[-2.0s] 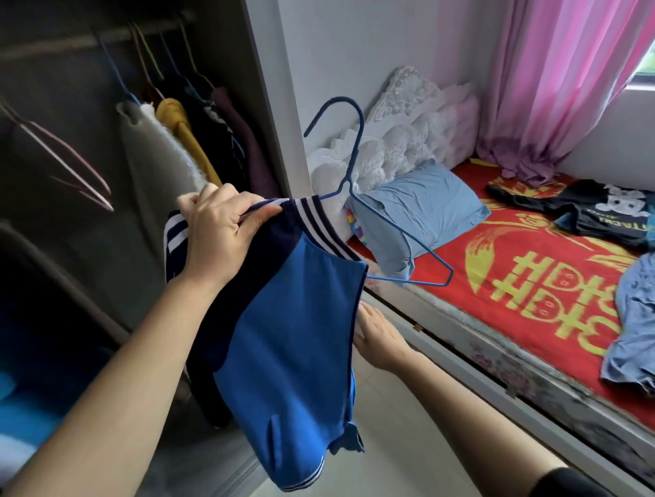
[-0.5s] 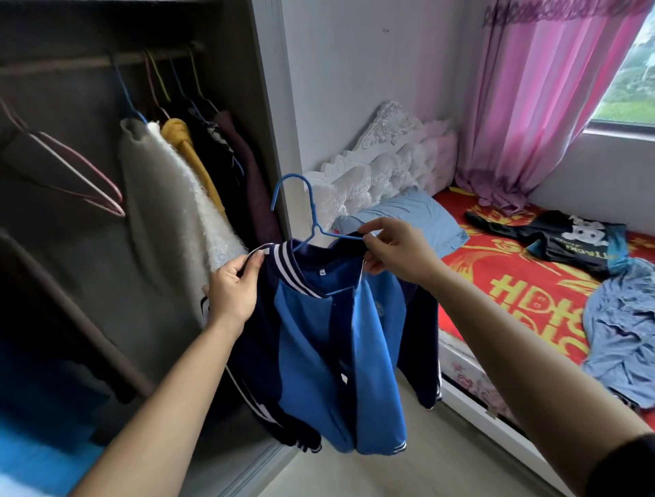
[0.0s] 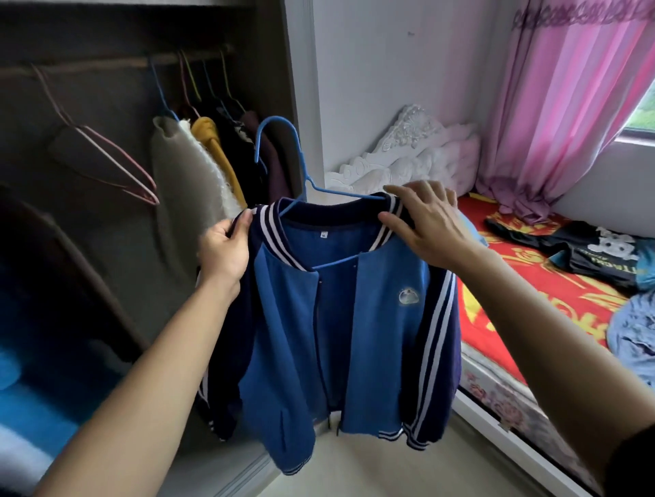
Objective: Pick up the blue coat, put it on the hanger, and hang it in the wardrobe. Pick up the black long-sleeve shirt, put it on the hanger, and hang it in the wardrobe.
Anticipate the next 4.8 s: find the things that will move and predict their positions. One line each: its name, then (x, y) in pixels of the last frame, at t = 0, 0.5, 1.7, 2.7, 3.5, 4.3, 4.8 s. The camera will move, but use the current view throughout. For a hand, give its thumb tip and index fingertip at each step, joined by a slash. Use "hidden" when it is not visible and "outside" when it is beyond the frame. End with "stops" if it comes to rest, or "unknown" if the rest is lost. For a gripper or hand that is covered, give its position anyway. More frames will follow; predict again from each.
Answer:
blue coat with striped navy sleeves: (330, 328) (309, 327) (186, 356) (167, 233) (97, 247) (132, 228) hidden
blue hanger: (307, 193) (293, 155) (131, 199) (109, 124) (49, 114) (93, 116) hidden
pink hanger: (107, 154) (107, 154) (107, 154) (27, 144) (59, 152) hidden hidden
thin pale pink hanger: (102, 164) (102, 164) (102, 164) (30, 152) outside hidden hidden
left hand: (248, 209)/(258, 218) (260, 188)/(250, 172) (147, 207)/(161, 215) (83, 226)/(85, 203) (32, 206)/(66, 180) (255, 185)/(258, 158) (557, 291)/(550, 258)
right hand: (385, 216)/(391, 191) (374, 186)/(399, 206) (232, 227)/(224, 235) (176, 149)/(185, 161) (126, 149)/(150, 156) (334, 197)/(353, 192) outside

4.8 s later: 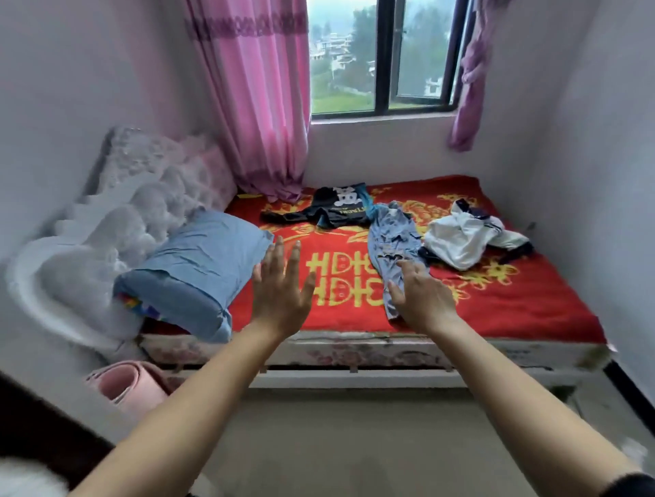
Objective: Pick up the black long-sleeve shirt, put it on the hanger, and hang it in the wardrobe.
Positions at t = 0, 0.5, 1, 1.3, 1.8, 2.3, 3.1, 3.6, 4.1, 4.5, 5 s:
black and teal long-sleeve shirt: (338, 206) (338, 206) (338, 206) (338, 206) (338, 206) (338, 206) (347, 233) (352, 262) (355, 230) (350, 216) (340, 214)
left hand: (312, 273)/(296, 246) (352, 216)/(342, 201) (371, 212)/(364, 203) (369, 216)/(360, 210) (355, 243)/(344, 236) (347, 263)/(336, 251) (344, 263)/(332, 254) (340, 287)/(341, 280) (341, 228)/(335, 226) (332, 164)/(324, 164) (305, 160)/(301, 161)
right hand: (389, 280)/(399, 263) (417, 237)/(425, 228) (415, 224)/(420, 219) (411, 222)/(415, 220) (384, 244)/(385, 242) (362, 227)/(358, 215) (360, 259)/(361, 260) (369, 299)/(375, 301) (387, 221)/(383, 216) (387, 170)/(389, 166) (369, 153)/(365, 159)

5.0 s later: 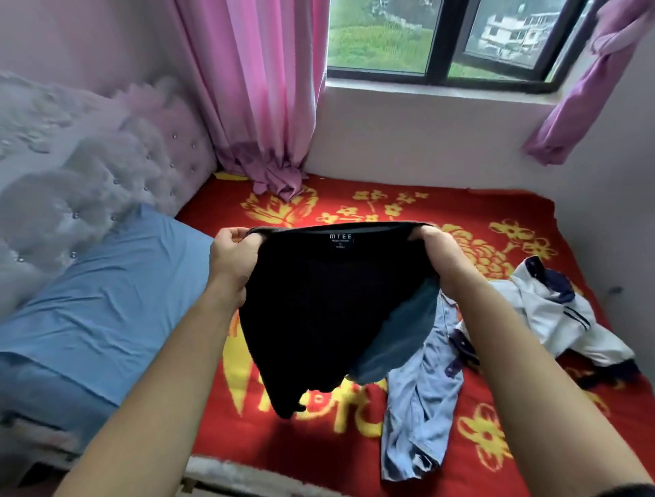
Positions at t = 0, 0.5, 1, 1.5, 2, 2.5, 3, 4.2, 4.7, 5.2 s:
black and teal long-sleeve shirt: (333, 307) (288, 356) outside hidden hidden hidden hidden hidden hidden hidden
left hand: (260, 236)/(253, 233) (159, 324)/(157, 320) outside unknown
right hand: (409, 240)/(398, 245) (341, 274)/(324, 275) outside unknown

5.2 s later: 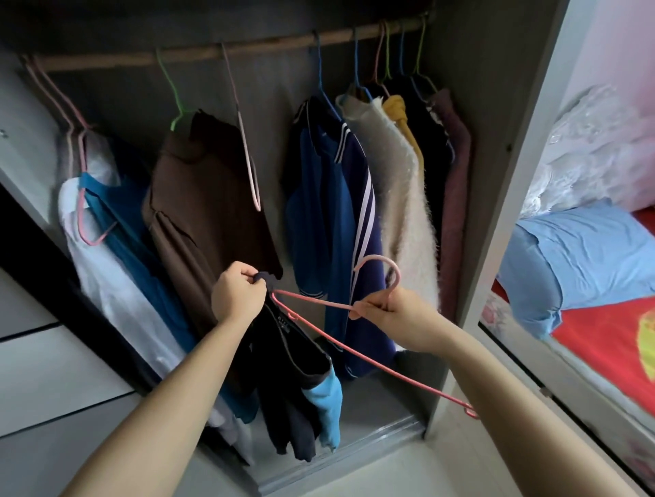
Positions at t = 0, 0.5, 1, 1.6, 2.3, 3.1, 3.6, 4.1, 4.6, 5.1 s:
black and teal long-sleeve shirt: (292, 374) (296, 369) (322, 357) (319, 341) (279, 339) (310, 335) (308, 344) (346, 348) (343, 349) (343, 331)
pink hanger: (374, 323) (355, 328) (377, 299) (373, 263) (302, 201) (266, 202) (296, 229) (346, 231) (364, 222) (342, 193)
left hand: (259, 280)/(259, 275) (271, 272)/(268, 271) (310, 254)/(309, 251) (301, 210)/(290, 248) (216, 176)/(223, 204) (203, 203)/(206, 231) (235, 208)/(226, 233) (282, 208)/(267, 253) (281, 204)/(265, 248) (300, 213)/(300, 213)
right hand: (358, 301)/(350, 315) (341, 300)/(334, 314) (348, 260)/(333, 274) (368, 222)/(369, 236) (347, 343)/(366, 342) (396, 284)/(409, 289) (400, 268)/(411, 273) (370, 242)/(369, 227) (387, 222)/(390, 227) (412, 235)/(442, 206)

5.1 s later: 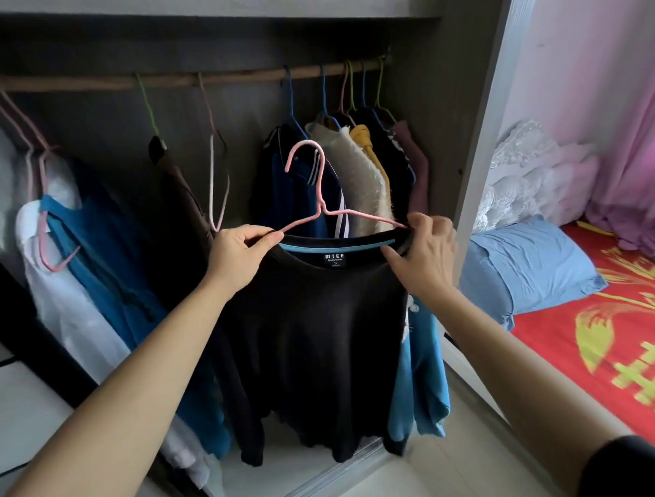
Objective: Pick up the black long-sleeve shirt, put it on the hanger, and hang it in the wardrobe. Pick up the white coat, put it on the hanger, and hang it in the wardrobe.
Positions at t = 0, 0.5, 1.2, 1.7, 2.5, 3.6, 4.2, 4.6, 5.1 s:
black and teal long-sleeve shirt: (327, 343) (316, 342) (317, 334) (335, 333) (286, 230) (278, 258) hidden hidden hidden
pink hanger: (322, 211) (337, 241) (324, 204) (323, 209) (261, 96) (249, 127) hidden hidden hidden
thin pale pink hanger: (217, 169) (217, 169) (217, 169) (205, 150) (207, 150) (207, 150) hidden hidden hidden
left hand: (281, 232)/(281, 231) (293, 256)/(293, 253) (264, 220)/(269, 233) (268, 219)/(263, 204) (184, 184)/(178, 177) (253, 205)/(241, 187) outside outside outside
right hand: (384, 249)/(409, 222) (401, 233)/(400, 241) (396, 215)/(397, 221) (404, 221)/(410, 225) (307, 111)/(319, 121) (353, 206)/(368, 191) outside outside outside

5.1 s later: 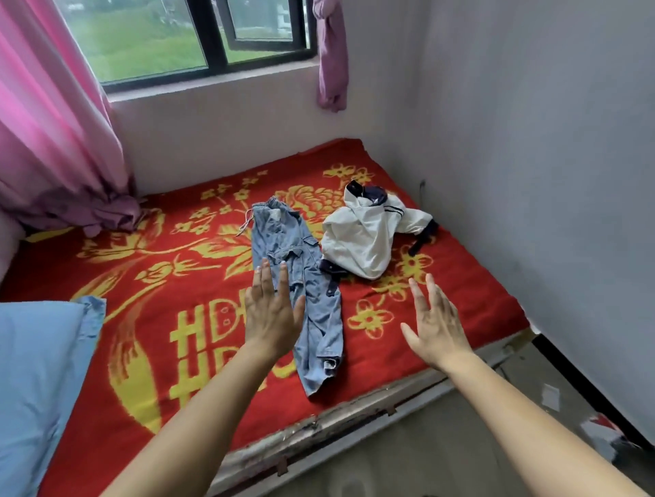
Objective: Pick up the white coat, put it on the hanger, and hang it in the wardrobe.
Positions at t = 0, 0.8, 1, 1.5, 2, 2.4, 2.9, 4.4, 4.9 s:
white coat with navy trim: (366, 231) (366, 231) (366, 231) (364, 257) (363, 271) (360, 269) (362, 263) (334, 272) (342, 241)
left hand: (303, 297)/(279, 265) (350, 276)/(334, 262) (342, 259)/(329, 242) (336, 299)/(334, 297) (330, 318)/(326, 314) (345, 271)/(323, 267) (325, 256)/(322, 254) (344, 242)/(349, 246) (316, 166)/(321, 165)
right hand: (401, 324)/(417, 278) (385, 280)/(386, 259) (370, 276)/(374, 248) (377, 300)/(371, 299) (377, 244)/(402, 243) (366, 283)/(369, 278) (401, 267)/(398, 264) (373, 257)/(374, 240) (370, 266)/(365, 267)

